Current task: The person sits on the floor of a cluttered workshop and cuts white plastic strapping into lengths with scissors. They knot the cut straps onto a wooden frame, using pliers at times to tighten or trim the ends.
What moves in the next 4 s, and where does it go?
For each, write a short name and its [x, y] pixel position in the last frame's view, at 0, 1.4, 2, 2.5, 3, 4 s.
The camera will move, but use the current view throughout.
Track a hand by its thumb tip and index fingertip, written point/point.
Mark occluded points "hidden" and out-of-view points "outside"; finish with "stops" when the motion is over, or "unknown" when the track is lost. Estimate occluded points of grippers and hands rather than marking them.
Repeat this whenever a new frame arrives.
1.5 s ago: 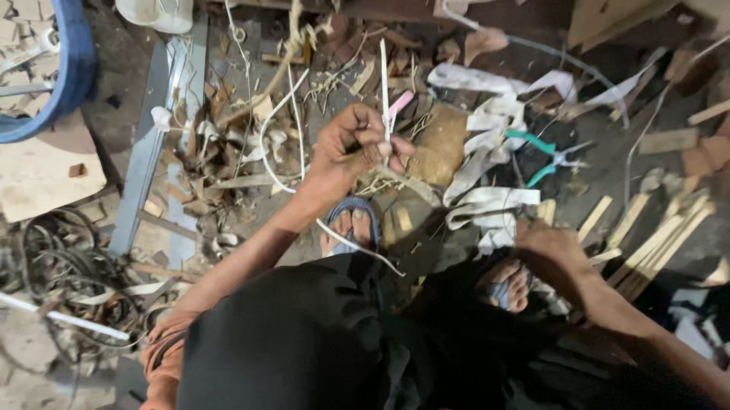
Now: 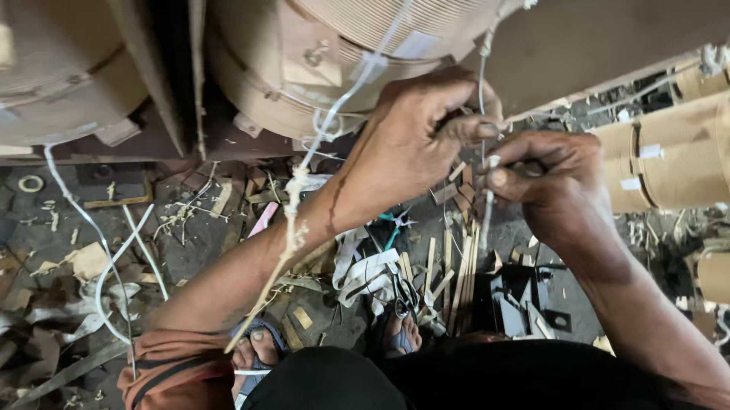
white plastic sleeve piece: [487, 211] [448, 173] [433, 179] [438, 179] [431, 165] [431, 2]
gray coil lead wire: [482, 85] [420, 30] [422, 33] [424, 37] [428, 35] hidden
left hand: [481, 117]/[488, 123] [435, 87]/[414, 82] [435, 88]/[414, 82] [438, 90]/[415, 80] [437, 76]/[424, 64] [424, 88]/[418, 94]
right hand: [488, 176]/[490, 163] [435, 138]/[437, 145] [428, 151]/[433, 140] [430, 144]/[439, 139] [429, 123]/[430, 114] [412, 19]/[422, 25]

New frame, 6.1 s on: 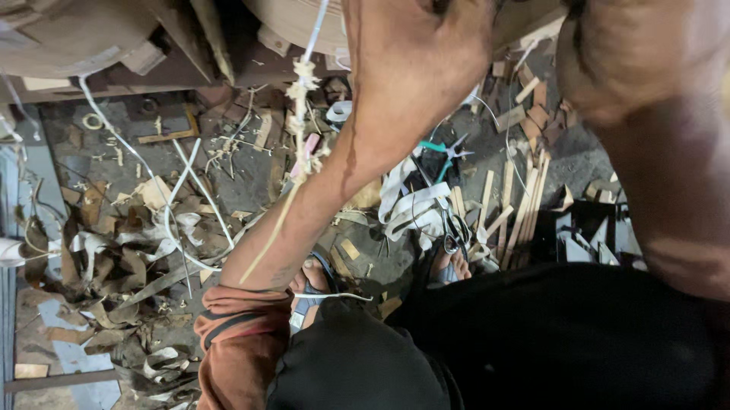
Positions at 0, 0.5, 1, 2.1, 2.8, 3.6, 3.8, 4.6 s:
white plastic sleeve piece: hidden hidden hidden [495, 170] [508, 185] [500, 162] [495, 159] [490, 133]
paper-wrapped coil lead wire: hidden hidden hidden [446, 73] [455, 71] [457, 70] [460, 75] [460, 66]
left hand: outside/[472, 6] [379, 139]/[370, 139] [396, 165]/[425, 148] [465, 102]/[469, 98] [473, 101]/[481, 100] [473, 99]/[481, 93] [474, 122]/[495, 96] [484, 124]/[488, 109]

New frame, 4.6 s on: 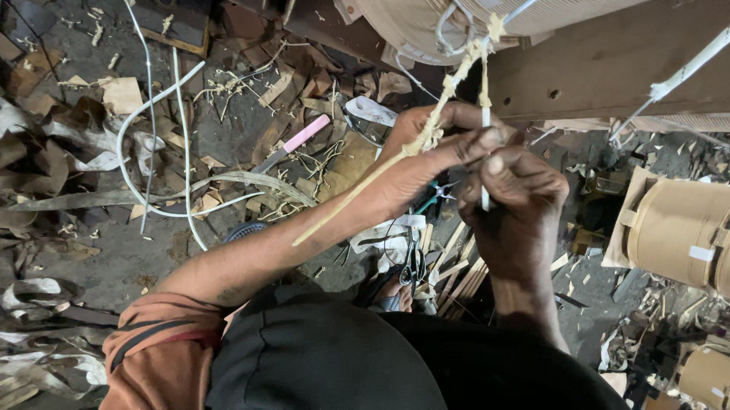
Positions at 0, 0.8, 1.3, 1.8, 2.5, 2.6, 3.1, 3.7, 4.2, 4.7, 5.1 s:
white plastic sleeve piece: [486, 159] [489, 165] [487, 152] [487, 150] [502, 144] [501, 164] [491, 139] [492, 152] [493, 160] [503, 112] [501, 122]
paper-wrapped coil lead wire: [485, 80] [485, 90] [485, 75] [484, 78] [490, 77] [487, 73] [487, 78] [485, 89] [485, 66] [489, 66] [510, 165]
left hand: [485, 148]/[489, 138] [486, 115]/[505, 127] [476, 100]/[505, 103] [479, 92]/[500, 100] [481, 95]/[499, 102] [495, 100]/[494, 116] [489, 108]/[504, 108] [471, 97]/[508, 97] [497, 112]/[521, 112] [481, 96]/[502, 102] [406, 105]/[437, 119]
right hand: [493, 159]/[482, 165] [521, 149]/[490, 145] [515, 134]/[482, 151] [508, 125]/[473, 130] [506, 119]/[489, 139] [509, 118]/[493, 133] [494, 127]/[484, 153] [494, 138]/[478, 162] [501, 138]/[487, 150] [500, 124]/[495, 126] [492, 85]/[485, 93]

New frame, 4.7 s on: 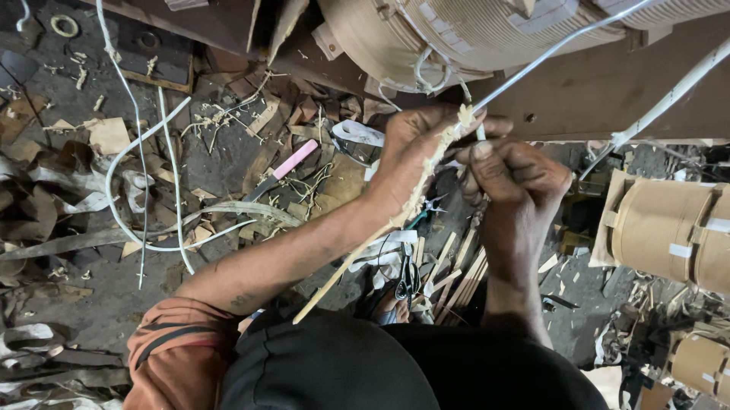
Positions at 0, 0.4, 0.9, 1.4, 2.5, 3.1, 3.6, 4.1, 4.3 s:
white plastic sleeve piece: [673, 96] [673, 96] [673, 96] [675, 94] [599, 89] [555, 90] [526, 100] hidden hidden
white plastic sleeve piece: [481, 137] [482, 142] [463, 119] hidden hidden hidden hidden hidden hidden
gray coil lead wire: [594, 163] [594, 163] [594, 163] [589, 171] [604, 133] [581, 131] hidden hidden hidden
paper-wrapped coil lead wire: [465, 91] [493, 184] [479, 177] hidden hidden hidden hidden hidden hidden
left hand: [460, 120]/[481, 124] [387, 131]/[419, 142] [419, 181]/[428, 165] [504, 119]/[525, 111] [506, 81]/[560, 58] [484, 89]/[526, 67] [475, 78]/[494, 78] [452, 62]/[466, 83] [456, 81]/[503, 85]
right hand: [480, 149]/[475, 151] [470, 108]/[463, 116] [508, 127]/[485, 130] [560, 150]/[573, 140] [547, 91]/[528, 101] [532, 98]/[484, 96] [523, 113]/[512, 109] [501, 104]/[509, 99] [525, 98]/[531, 105]

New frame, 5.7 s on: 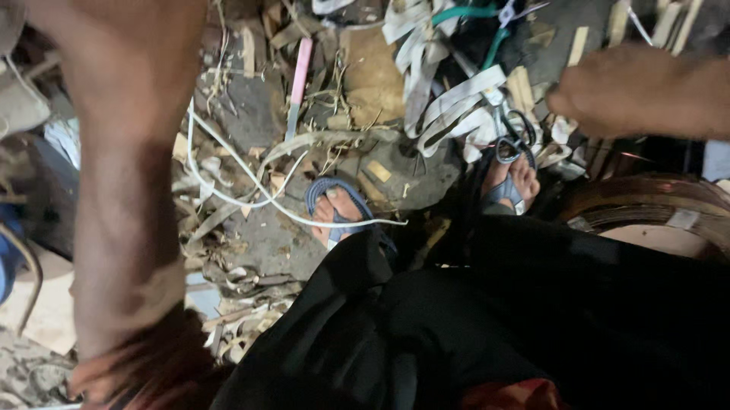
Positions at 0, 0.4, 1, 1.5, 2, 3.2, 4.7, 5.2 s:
green-handled pliers: [498, 19] [498, 19] outside [542, 27] outside outside outside outside
right hand: [568, 107]/[586, 106] [540, 53]/[526, 7] [495, 18]/outside [516, 56]/[505, 34] outside outside outside outside

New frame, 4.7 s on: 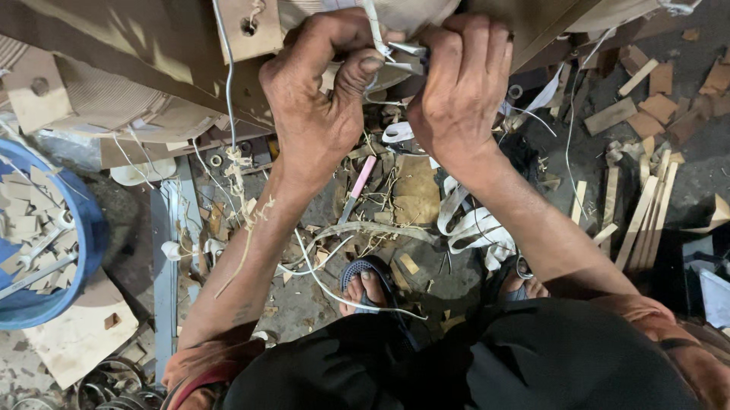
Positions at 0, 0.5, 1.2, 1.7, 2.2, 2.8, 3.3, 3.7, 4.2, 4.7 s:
green-handled pliers: [420, 59] [428, 49] [431, 127] [430, 223] [452, 188] [449, 83] [445, 71] [445, 125] [481, 114] [528, 64]
white plastic sleeve piece: [374, 23] [380, 29] [396, 10] outside outside hidden hidden hidden hidden outside
white plastic sleeve piece: hidden hidden hidden [378, 52] hidden hidden hidden hidden hidden [414, 38]
gray coil lead wire: [401, 49] [397, 43] [410, 74] [419, 63] [414, 33] [447, 31] [455, 25] [450, 22] [421, 34] [441, 28]
left hand: [381, 45]/[375, 32] [374, 39]/[368, 27] [377, 54]/[372, 30] [429, 81]/[397, 12] [476, 2]/outside [410, 48]/[405, 27] [409, 46]/[413, 27] [407, 54]/[416, 30] [411, 45]/[407, 7] [458, 65]/[475, 40]
right hand: [446, 73]/[436, 35] [452, 75]/[450, 42] [437, 177]/[410, 127] [427, 217]/[398, 208] [434, 219]/[426, 207] [438, 119]/[438, 84] [438, 99]/[442, 64] [418, 171]/[412, 145] [495, 185]/[465, 153] [546, 90]/[563, 27]

